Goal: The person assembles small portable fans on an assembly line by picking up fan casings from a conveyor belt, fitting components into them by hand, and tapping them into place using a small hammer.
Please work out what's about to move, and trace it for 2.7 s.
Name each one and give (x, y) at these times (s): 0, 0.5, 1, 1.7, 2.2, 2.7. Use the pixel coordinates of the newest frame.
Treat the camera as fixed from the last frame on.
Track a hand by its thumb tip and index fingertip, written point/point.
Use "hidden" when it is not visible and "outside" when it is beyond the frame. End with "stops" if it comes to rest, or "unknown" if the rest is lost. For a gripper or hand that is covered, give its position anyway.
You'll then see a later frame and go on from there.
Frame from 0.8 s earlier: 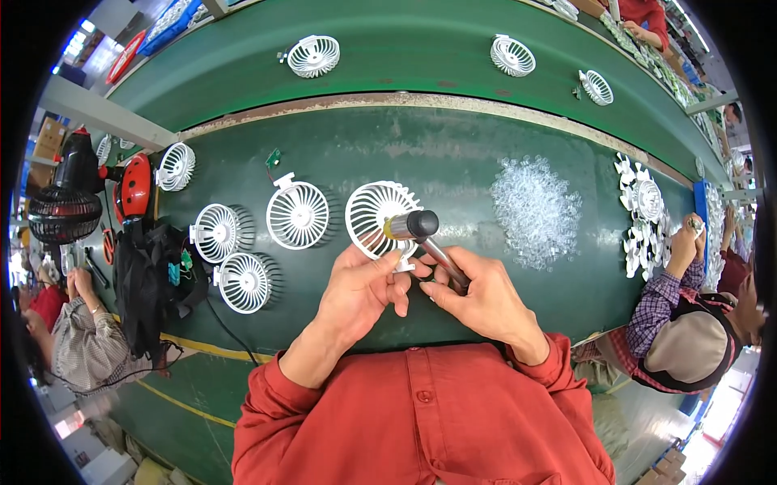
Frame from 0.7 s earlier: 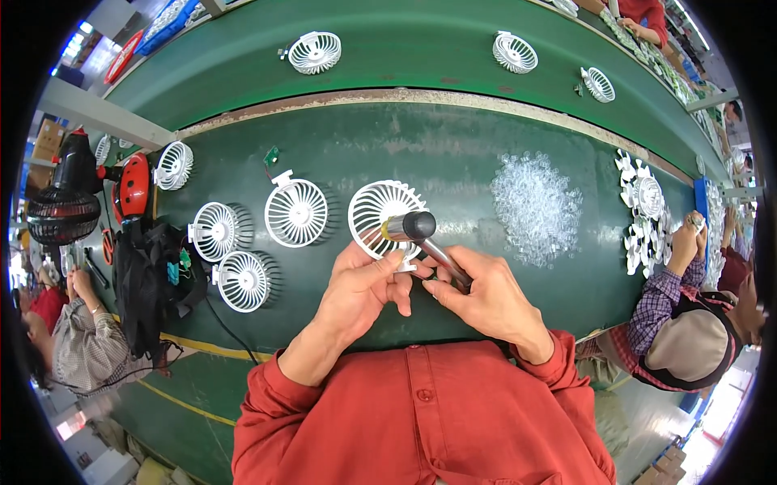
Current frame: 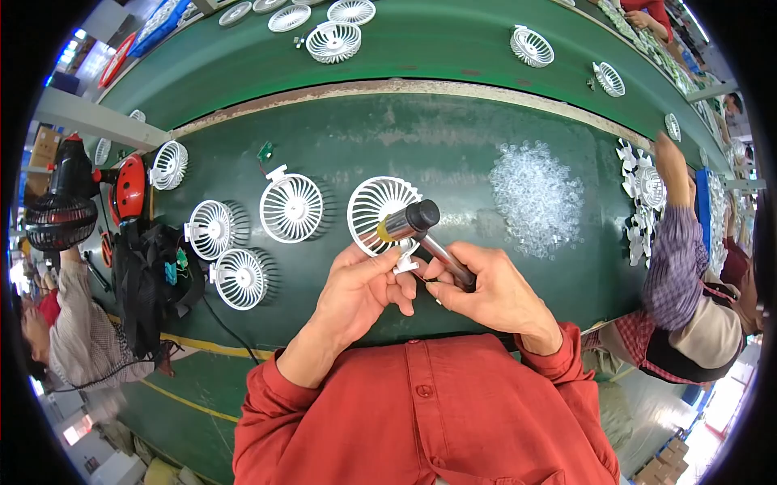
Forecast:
white round fan casing with wired circuit board: (386, 217) (396, 229) (397, 233) (388, 223) (397, 222) (408, 229)
small hammer with black and yellow head: (426, 239) (430, 243) (424, 246) (423, 257) (430, 244) (411, 285)
left hand: (392, 248)/(410, 236) (400, 259)/(404, 225) (396, 261)/(388, 235) (391, 255)/(391, 237) (398, 250)/(397, 235) (397, 241)/(417, 264)
right hand: (436, 288)/(439, 277) (440, 288)/(446, 281) (437, 284)/(439, 275) (442, 288)/(435, 278) (450, 267)/(445, 259) (433, 284)/(417, 263)

